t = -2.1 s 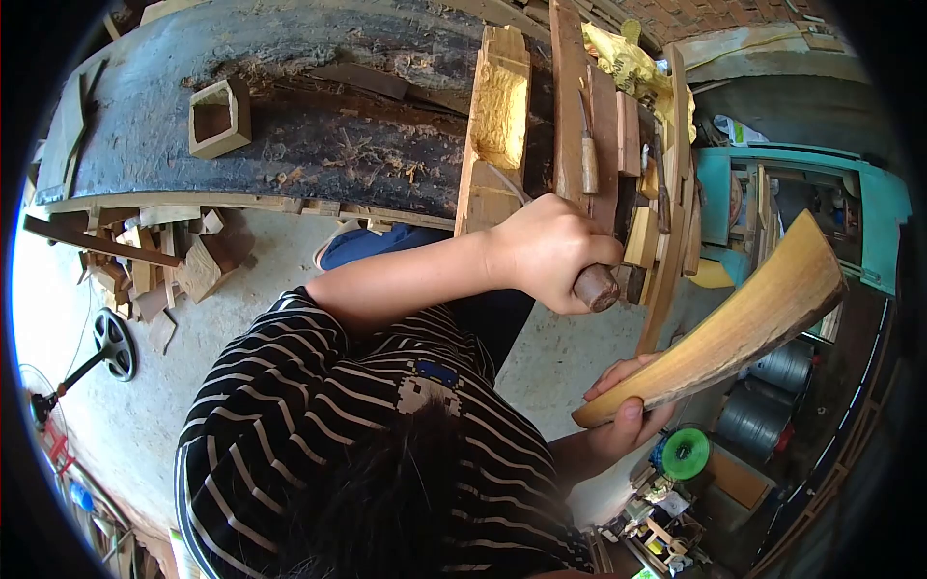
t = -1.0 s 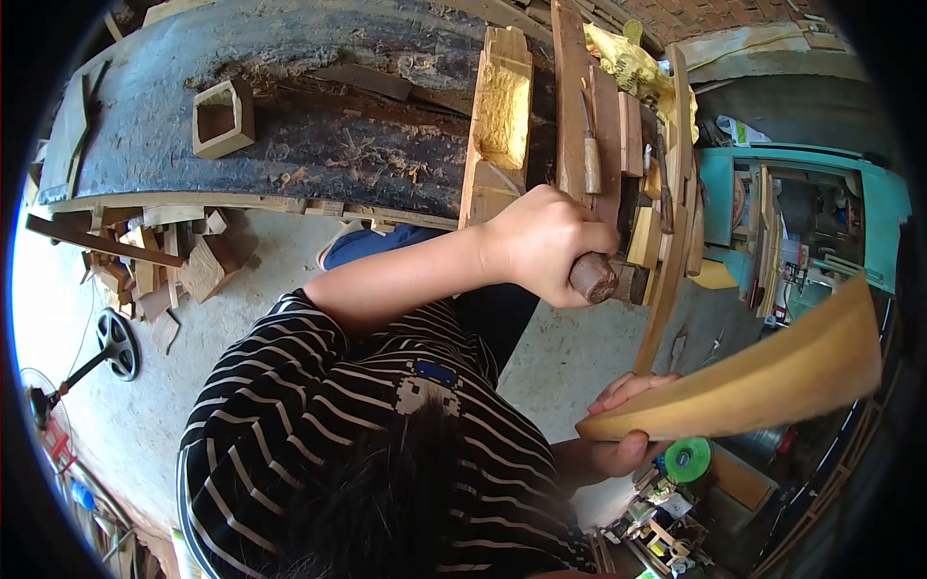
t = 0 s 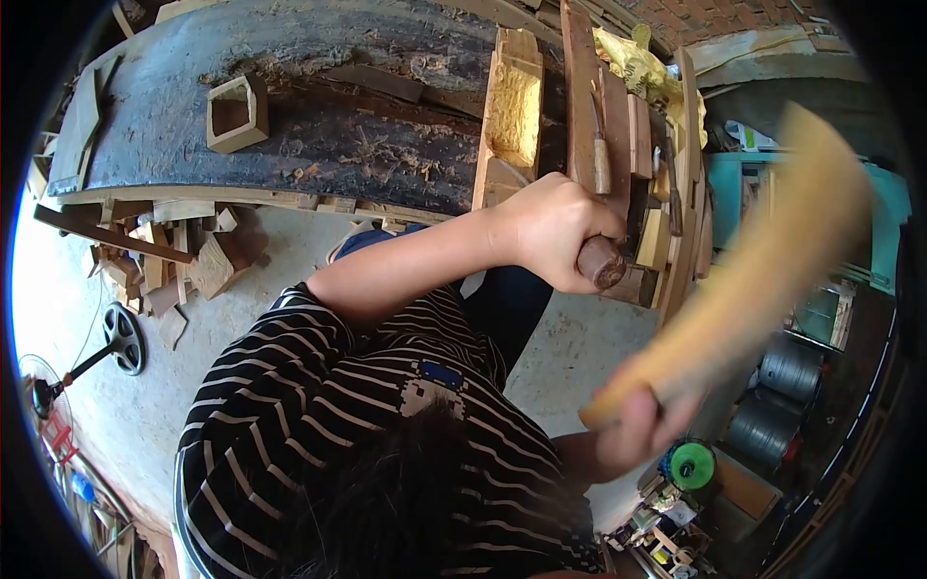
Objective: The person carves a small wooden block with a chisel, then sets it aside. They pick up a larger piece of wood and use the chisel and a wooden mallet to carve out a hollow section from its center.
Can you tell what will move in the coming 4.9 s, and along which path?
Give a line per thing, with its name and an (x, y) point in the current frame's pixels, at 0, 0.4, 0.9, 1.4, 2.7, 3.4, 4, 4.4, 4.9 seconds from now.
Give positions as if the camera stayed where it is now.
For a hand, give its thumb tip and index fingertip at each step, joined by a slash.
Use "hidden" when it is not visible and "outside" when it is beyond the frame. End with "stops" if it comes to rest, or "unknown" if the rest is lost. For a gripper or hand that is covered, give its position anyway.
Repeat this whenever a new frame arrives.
wooden-handled chisel: (550, 208) (548, 212) (545, 205) (548, 205) (548, 195) (570, 199) (574, 205) (575, 189) (574, 200)
club-shaped wooden mallet: (746, 287) (679, 259) (710, 291) (657, 259) (629, 219) (752, 333) (748, 333) (664, 271) (669, 277)
left hand: (595, 273)/(597, 245) (589, 280)/(590, 254) (586, 275)/(585, 249) (584, 277)/(585, 251) (582, 260)/(581, 230) (615, 267)/(619, 243) (622, 270)/(622, 246) (631, 255)/(630, 224) (627, 265)/(624, 238)
right hand: (630, 373)/(661, 346) (595, 349)/(640, 316) (610, 388)/(644, 343) (602, 349)/(622, 319) (593, 310)/(618, 284) (660, 381)/(670, 337) (664, 391)/(668, 346) (610, 344)/(633, 315) (613, 357)/(633, 331)

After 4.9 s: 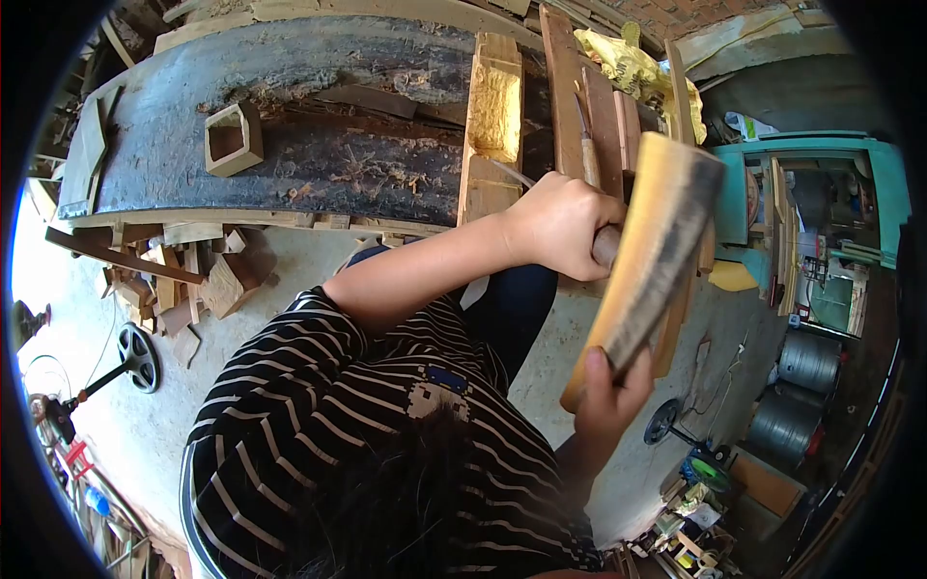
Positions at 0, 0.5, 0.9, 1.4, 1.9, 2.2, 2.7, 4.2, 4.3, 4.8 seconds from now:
wooden-handled chisel: (549, 198) (552, 208) (528, 199) (542, 208) (548, 199) (542, 185) (527, 197) (539, 178) (543, 178) (557, 170)
club-shaped wooden mallet: (652, 268) (715, 306) (656, 306) (713, 402) (731, 395) (713, 298) (660, 289) (680, 300) (687, 318) (702, 318)
left hand: (609, 259)/(604, 232) (599, 267)/(601, 244) (571, 249)/(570, 227) (593, 260)/(595, 236) (608, 253)/(608, 220) (599, 239)/(599, 202) (574, 253)/(577, 227) (593, 233)/(596, 202) (595, 235)/(597, 204) (612, 211)/(627, 181)
right hand: (596, 355)/(619, 327) (617, 377)/(631, 340) (580, 382)/(600, 355) (647, 444)/(632, 394) (650, 430)/(630, 375) (641, 382)/(652, 339) (613, 369)/(624, 333) (590, 362)/(614, 330) (585, 348)/(605, 316) (638, 358)/(639, 340)

